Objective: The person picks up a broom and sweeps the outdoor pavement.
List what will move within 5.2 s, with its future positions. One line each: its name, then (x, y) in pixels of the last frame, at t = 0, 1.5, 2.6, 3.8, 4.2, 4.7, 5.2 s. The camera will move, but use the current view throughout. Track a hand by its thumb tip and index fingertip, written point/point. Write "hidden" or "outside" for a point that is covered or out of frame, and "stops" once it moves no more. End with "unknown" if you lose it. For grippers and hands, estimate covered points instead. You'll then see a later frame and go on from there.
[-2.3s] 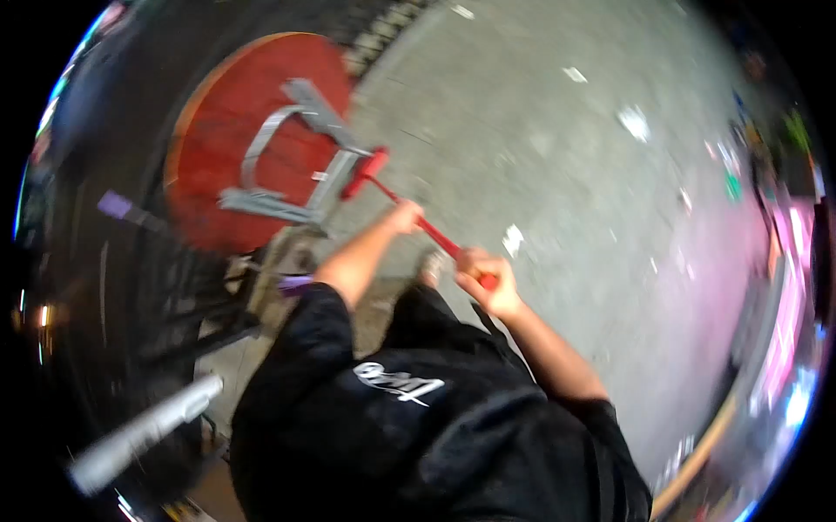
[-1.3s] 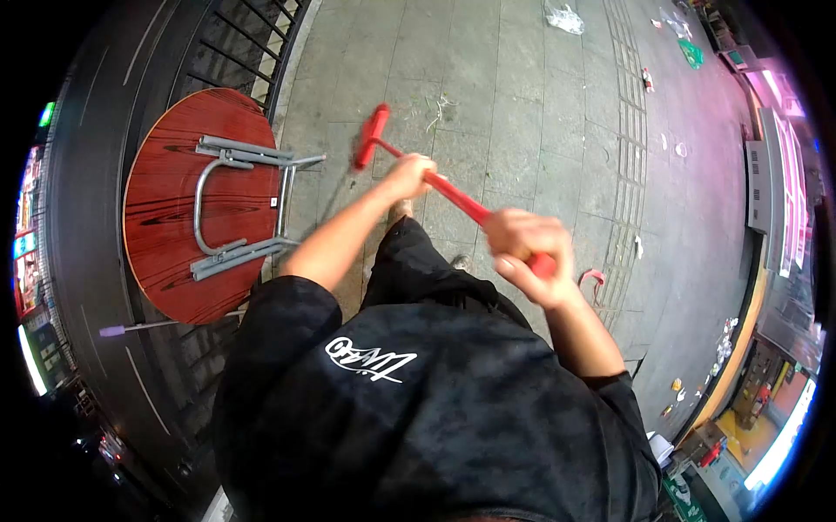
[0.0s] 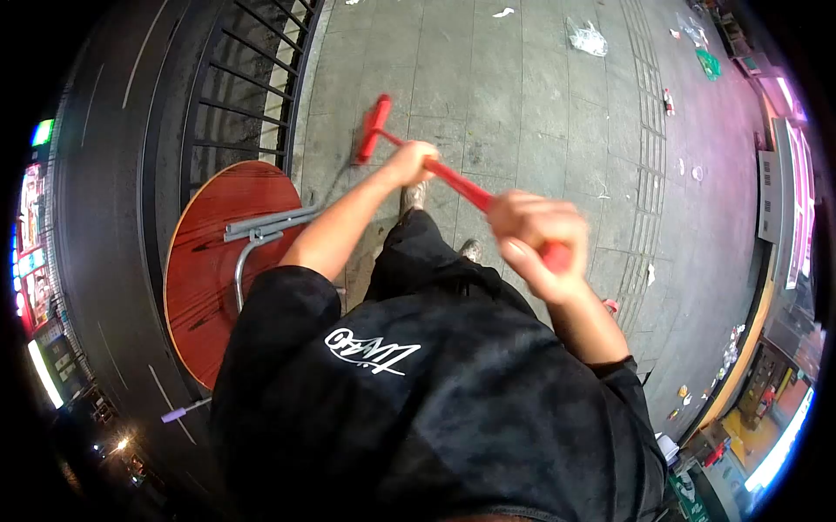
red broom: (421, 158) (426, 95) (658, 269) outside outside outside outside
crumpled white tissue: (356, 2) (356, 2) (356, 2) (356, 2) (356, 2) (356, 2) outside
left hand: (433, 173)/(427, 167) (415, 125)/(412, 119) (626, 288)/(624, 276) (517, 15)/(513, 10) outside outside outside
right hand: (498, 246)/(528, 252) (477, 104)/(498, 115) (680, 297)/(687, 300) outside unknown

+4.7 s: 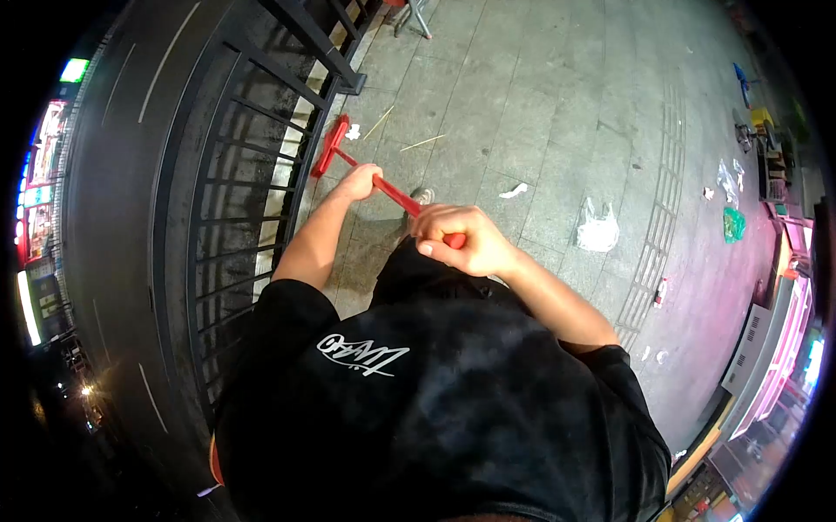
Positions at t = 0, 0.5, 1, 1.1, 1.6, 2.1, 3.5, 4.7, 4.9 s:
red broom: (371, 177) (391, 96) (433, 81) (448, 93) (624, 247) (700, 307) (730, 325) (611, 110) (624, 75)
white plastic bag: (597, 230) (597, 230) (597, 230) (597, 230) (597, 230) (735, 292) (660, 221) stops
crumpled white tissue: (353, 132) (378, 83) (502, 100) (502, 100) (624, 210) (716, 317) (617, 335) stops
long twisted white tissue: (513, 191) (513, 191) (513, 191) (513, 191) (589, 228) (720, 319) (630, 336) stops
wooden skewer: (379, 121) (379, 121) (379, 121) (379, 121) (499, 164) (728, 320) hidden hidden hidden
wooden skewer: (423, 142) (423, 142) (423, 142) (423, 142) (638, 190) (727, 339) hidden hidden hidden
left hand: (378, 186)/(377, 183) (420, 141)/(405, 136) (449, 133)/(431, 128) (455, 137)/(439, 130) (590, 263)/(584, 252) (655, 306)/(655, 291) (695, 337)/(696, 326) (579, 135)/(573, 135) (586, 102)/(580, 102)
right hand: (421, 250)/(447, 246) (376, 82)/(407, 84) (474, 62)/(512, 88) (494, 98)/(519, 119) (679, 285)/(683, 303) (730, 377)/(726, 385) (759, 365)/(755, 368) (686, 110)/(693, 111) (695, 59)/(700, 61)

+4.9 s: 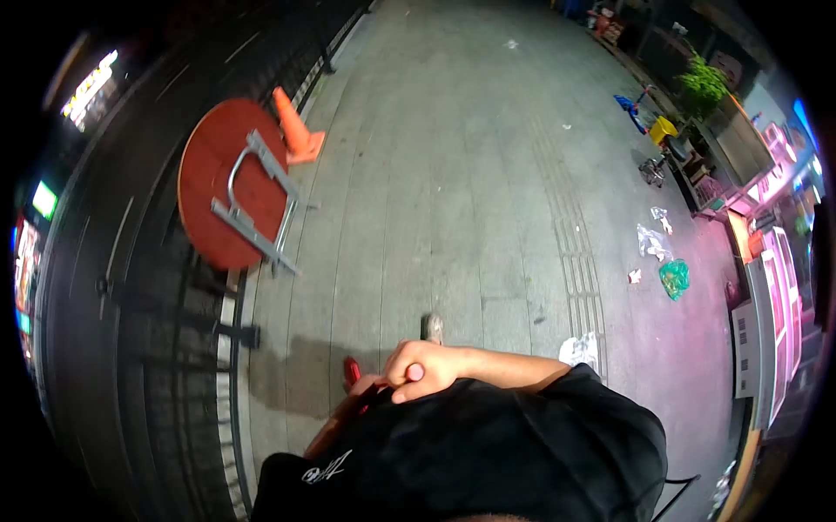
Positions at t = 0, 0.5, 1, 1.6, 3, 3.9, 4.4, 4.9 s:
red broom: (376, 382) (375, 195) (351, 93) (388, 80) (424, 56) (448, 49) (503, 79) (591, 155)
left hand: (386, 379)/(383, 380) (380, 229)/(375, 235) (361, 121)/(354, 123) (396, 107)/(398, 104) (425, 84)/(417, 81) (451, 79)/(445, 77) (492, 108)/(490, 105) (585, 179)/(584, 179)
right hand: (393, 396)/(416, 376) (399, 147)/(414, 145) (363, 73)/(375, 70) (391, 58)/(397, 57) (437, 34)/(447, 38) (440, 18)/(450, 22) (497, 47)/(507, 54) (569, 109)/(572, 114)

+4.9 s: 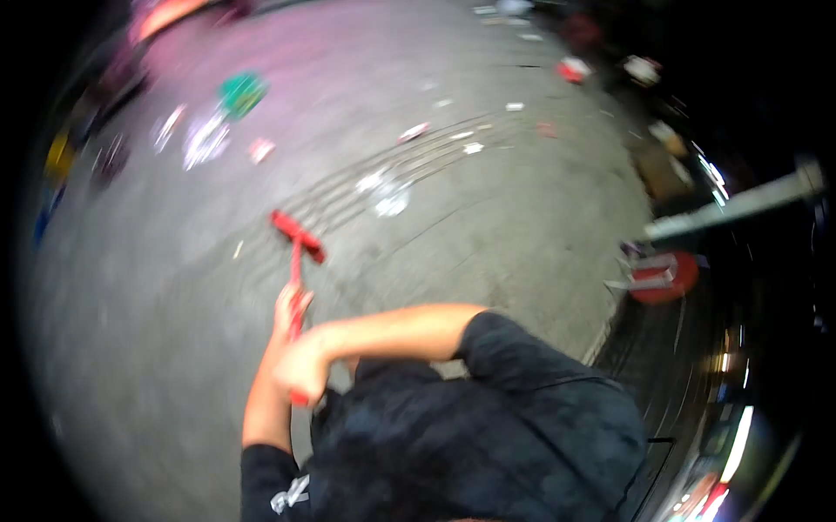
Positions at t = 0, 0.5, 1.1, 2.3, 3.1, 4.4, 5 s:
red broom: (297, 307) (256, 259) (155, 200) (91, 272) (85, 229) (343, 117) (322, 87)
left hand: (302, 293)/(297, 295) (287, 261)/(269, 269) (208, 211)/(196, 218) (132, 276)/(126, 287) (126, 230)/(119, 239) (343, 174)/(344, 175) (319, 130)/(317, 129)
right hand: (314, 403)/(313, 391) (282, 331)/(307, 295) (109, 238)/(115, 213) (60, 292)/(65, 269) (52, 265)/(58, 237) (364, 64)/(380, 71) (341, 59)/(346, 65)

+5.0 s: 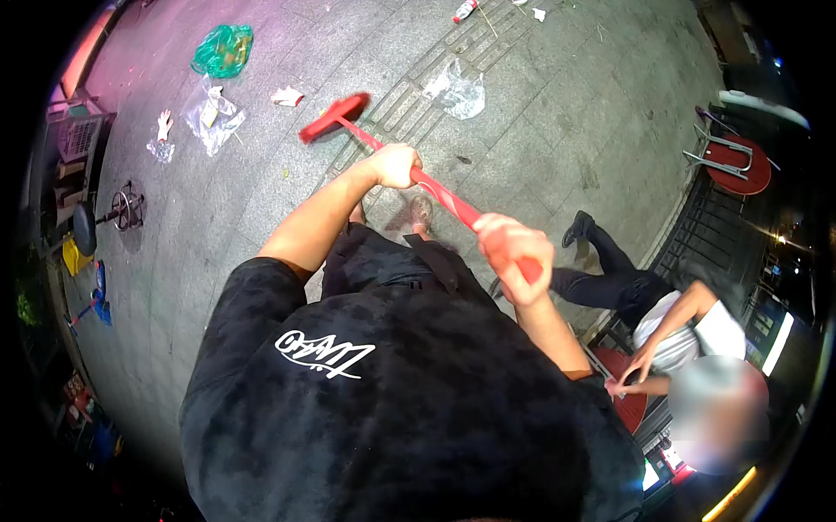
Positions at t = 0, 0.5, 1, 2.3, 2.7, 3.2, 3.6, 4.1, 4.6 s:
red broom: (411, 171) (382, 191) (367, 190) (618, 181) (628, 181) (596, 142) (614, 104) (611, 124) (596, 167)
white plastic bag: (456, 90) (456, 90) (456, 90) (456, 90) (611, 82) (582, 53) outside (404, 0) (404, 0)
left hand: (414, 184)/(409, 179) (406, 219)/(400, 213) (390, 209)/(390, 205) (591, 214)/(579, 201) (603, 206)/(595, 199) (559, 160)/(556, 157) (585, 136)/(582, 133) (585, 163)/(581, 157) (559, 186)/(558, 182)
right hand: (494, 268)/(505, 270) (478, 299)/(480, 311) (434, 315)/(445, 325) (684, 238)/(683, 240) (699, 270)/(697, 274) (658, 196)/(659, 208) (722, 189)/(715, 197) (716, 207)/(696, 224) (647, 255)/(642, 264)

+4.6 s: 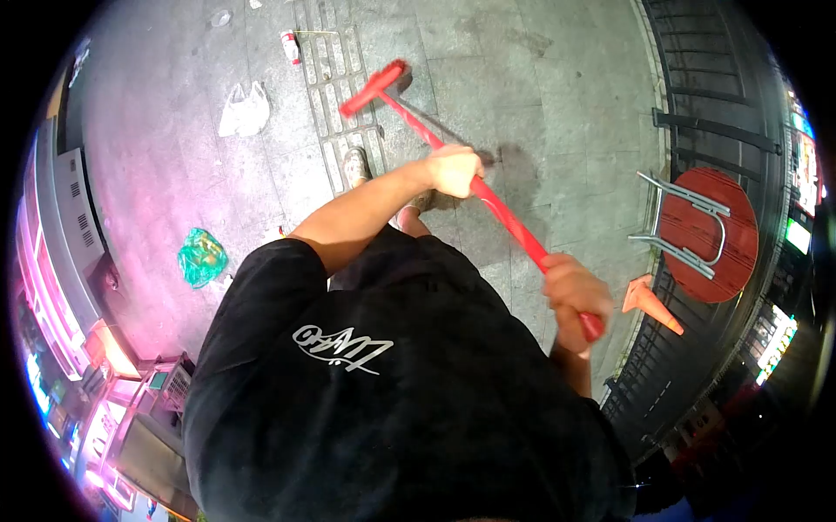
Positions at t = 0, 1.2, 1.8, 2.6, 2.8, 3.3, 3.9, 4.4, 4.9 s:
red broom: (468, 177) (493, 186) (488, 186) (465, 196) (414, 164) (339, 83) (293, 12) outside outside
plastic bottle with red label: (291, 48) (291, 48) (291, 48) (291, 48) (291, 48) (291, 48) (155, 6) hidden hidden
wooden skewer: (317, 33) (317, 33) (317, 33) (317, 33) (317, 33) (317, 33) outside outside (211, 17)
left hand: (471, 193)/(468, 187) (489, 191)/(484, 186) (483, 192)/(478, 186) (461, 201)/(457, 195) (418, 169)/(411, 165) (365, 100)/(358, 100) (331, 34)/(334, 34) outside outside
right hand: (555, 312)/(562, 312) (588, 317)/(589, 311) (596, 311)/(595, 313) (543, 311)/(549, 314) (509, 242)/(516, 248) (392, 106)/(387, 113) outside outside outside

